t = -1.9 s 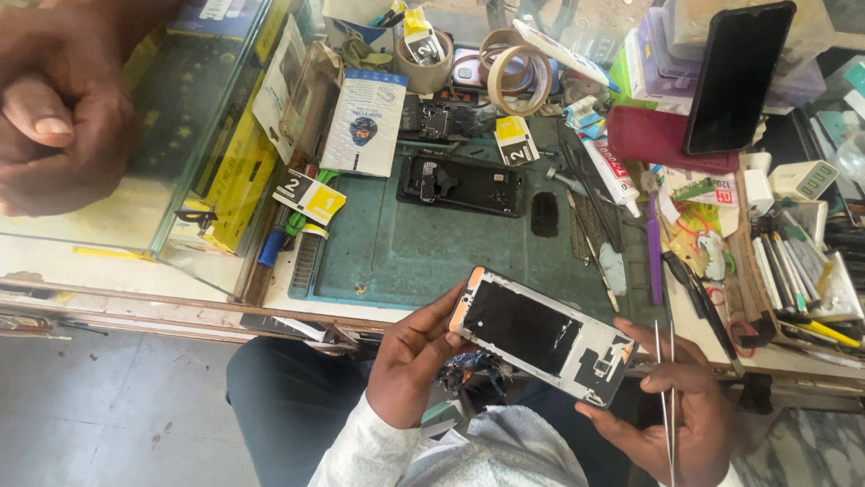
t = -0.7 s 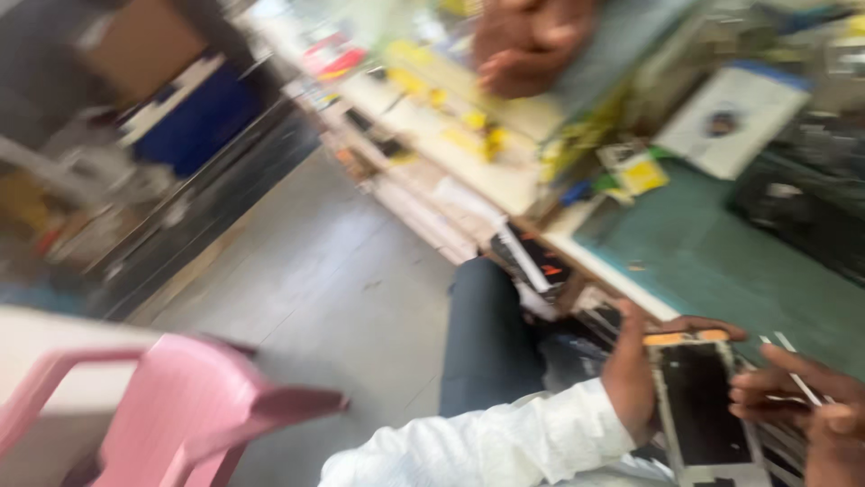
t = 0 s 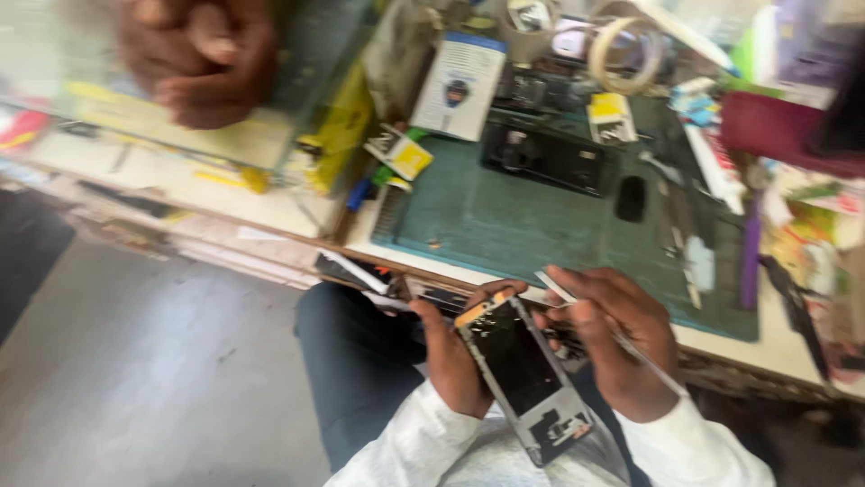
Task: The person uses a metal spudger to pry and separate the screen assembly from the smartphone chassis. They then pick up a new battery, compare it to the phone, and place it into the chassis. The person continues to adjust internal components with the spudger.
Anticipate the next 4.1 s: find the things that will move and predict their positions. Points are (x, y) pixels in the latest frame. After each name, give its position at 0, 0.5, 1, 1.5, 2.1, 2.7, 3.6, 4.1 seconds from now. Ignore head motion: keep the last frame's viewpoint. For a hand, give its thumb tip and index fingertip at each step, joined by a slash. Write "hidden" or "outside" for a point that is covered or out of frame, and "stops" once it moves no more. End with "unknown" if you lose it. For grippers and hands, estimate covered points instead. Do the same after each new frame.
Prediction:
smartphone chassis: (523, 376) (537, 384) (537, 385) (538, 384) (542, 381) (545, 388) stops
metal tweezers: (611, 331) (605, 339) (604, 340) (611, 346) (610, 359) (577, 352) (578, 349) (583, 369)
left hand: (407, 304)/(519, 287) (435, 296)/(542, 299) (438, 293)/(546, 300) (448, 300)/(545, 304) (436, 299)/(545, 299) (439, 302)/(554, 301) (437, 303)/(556, 301) (435, 308)/(560, 309)
right hand: (587, 317)/(562, 283) (562, 326)/(563, 306) (558, 329)/(561, 309) (561, 325)/(563, 310) (558, 343)/(560, 324) (533, 341)/(537, 327) (533, 342)/(534, 324) (534, 366)/(538, 349)

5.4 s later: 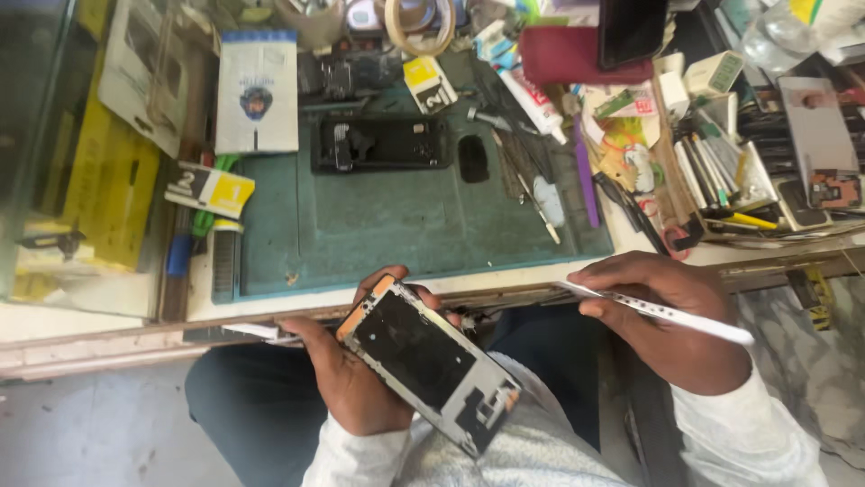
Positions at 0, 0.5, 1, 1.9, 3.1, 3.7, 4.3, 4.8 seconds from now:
smartphone chassis: (428, 365) (531, 418) (421, 288) (434, 224) (411, 232) stops
metal tweezers: (655, 311) (609, 191) (633, 168) stops
white and blue Nipton package: (257, 92) (257, 92) (257, 92) (260, 78) (397, 330) (394, 384) (411, 484) outside
left hand: (272, 317)/(402, 262) (498, 360)/(509, 304) (301, 267)/(367, 213) (307, 129)/(243, 107) (373, 474)/(321, 352) outside/(355, 457) outside/(428, 426) outside/(432, 433)
right hand: (604, 307)/(602, 290) (602, 203)/(615, 179) (509, 330)/(520, 213) (467, 266)/(460, 177) (421, 326)/(374, 288) (435, 373)/(414, 337) (456, 483)/(446, 453) outside/(426, 479)

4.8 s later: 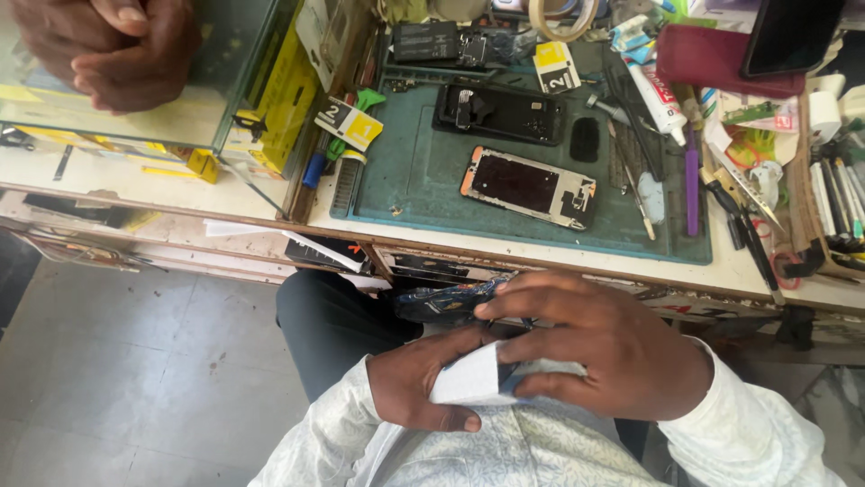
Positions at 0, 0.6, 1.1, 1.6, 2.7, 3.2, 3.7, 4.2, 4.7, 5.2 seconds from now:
white and blue Nipton package: (466, 381) (459, 373) (463, 113) (445, 49) stops
green-backed replacement screen: (511, 373) (599, 303) (683, 241) (658, 240) (559, 186) (559, 190) (562, 191) (566, 192) stops
left hand: (473, 433)/(508, 350) (457, 417)/(500, 343) (479, 177)/(429, 88) (537, 138)/(534, 108) (575, 247)/(566, 211) (581, 250)/(570, 213) (581, 250)/(572, 214) (587, 252)/(579, 215) stops
right hand: (523, 397)/(511, 358) (684, 279)/(684, 264) (779, 243)/(772, 223) (746, 241)/(736, 220) (620, 268)/(623, 257) (618, 264)/(626, 254) (616, 274)/(622, 252) (623, 269)/(624, 248) (625, 273)/(622, 252) (656, 264)/(634, 252)

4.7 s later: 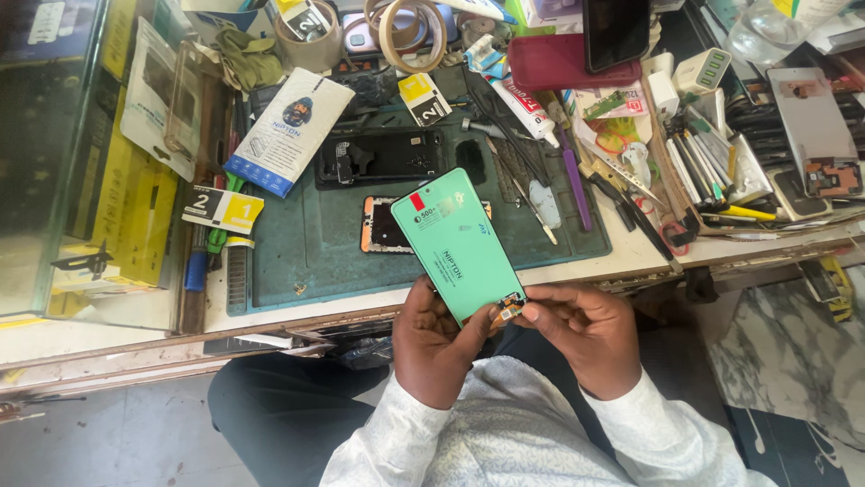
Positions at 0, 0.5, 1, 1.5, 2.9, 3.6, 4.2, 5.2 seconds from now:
smartphone chassis: (388, 227) (388, 227) (388, 227) (426, 247) (438, 230) (444, 224) (443, 226) (434, 232)
green-backed replacement screen: (458, 249) (462, 248) (574, 344) (688, 287) (623, 184) (555, 209) (536, 210) (461, 220)
left hand: (488, 312)/(472, 273) (489, 313)/(473, 271) (540, 403)/(562, 360) (403, 283)/(375, 203) (403, 250)/(382, 180) (401, 248)/(387, 178) (404, 249)/(391, 180) (416, 253)/(399, 183)
right hand: (534, 313)/(526, 291) (560, 298)/(538, 287) (611, 365)/(543, 285) (734, 328)/(670, 218) (587, 242)/(625, 153) (532, 280)/(564, 169) (518, 279)/(547, 173) (464, 283)/(473, 166)

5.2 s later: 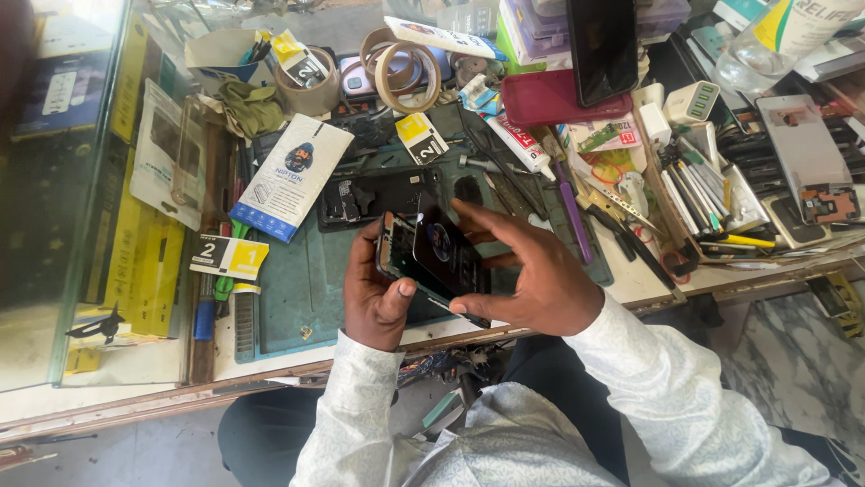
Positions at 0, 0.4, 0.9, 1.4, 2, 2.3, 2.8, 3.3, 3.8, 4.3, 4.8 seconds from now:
smartphone chassis: (422, 273) (421, 274) (427, 276) (428, 287) (422, 280) (405, 291) (350, 313) (348, 309) (369, 291) (426, 265) (425, 268)
green-backed replacement screen: (450, 256) (448, 255) (451, 265) (444, 257) (447, 274) (456, 155) (307, 175) (283, 173) (296, 171) stops
left hand: (410, 288)/(392, 220) (410, 284)/(393, 221) (419, 282)/(394, 222) (408, 283)/(387, 225) (400, 277)/(383, 224) (367, 299)/(351, 235) (282, 339)/(286, 268) (285, 334)/(286, 273) (297, 286)/(304, 251) (388, 277)/(369, 272) (390, 281)/(373, 275)
right hand: (459, 314)/(460, 202) (456, 312)/(459, 202) (464, 315)/(454, 222) (463, 309)/(450, 222) (489, 337)/(451, 221) (490, 154)/(432, 131) (318, 166)/(314, 167) (297, 163)/(315, 180) (440, 352)/(406, 282) (480, 296)/(466, 279) (484, 320)/(467, 257)

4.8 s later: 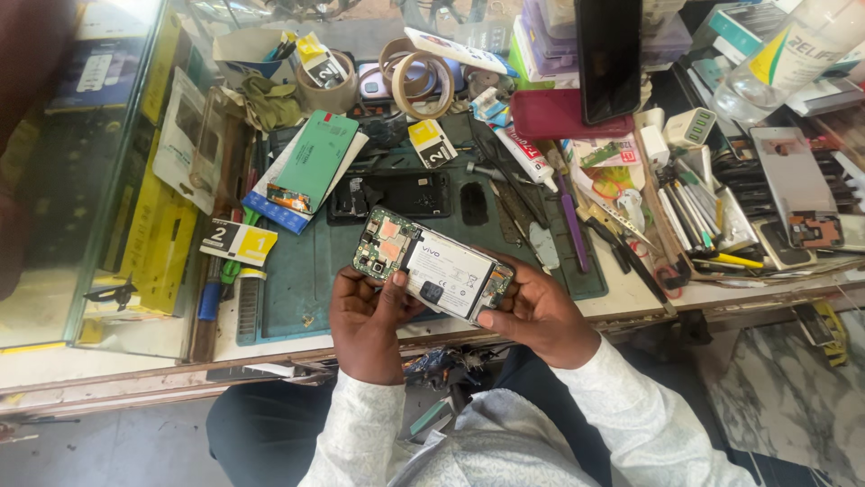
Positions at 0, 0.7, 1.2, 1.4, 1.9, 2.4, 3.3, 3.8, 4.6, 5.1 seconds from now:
smartphone chassis: (432, 265) (449, 349) (477, 374) (479, 377) (484, 376) (489, 378) (491, 380) stops
left hand: (398, 275)/(382, 269) (407, 340)/(421, 314) (477, 374)/(493, 344) (482, 361)/(494, 332) (481, 357)/(489, 331) (488, 363)/(490, 339) (491, 365)/(487, 338) (491, 369)/(492, 351) stops
right hand: (485, 318)/(472, 259) (514, 342)/(477, 276) (523, 341)/(487, 293) (521, 331)/(491, 286) (517, 328)/(508, 311) (499, 341)/(507, 326) (495, 339)/(499, 323) (496, 342)/(499, 327) (503, 351)/(504, 329) (509, 343)/(503, 326)

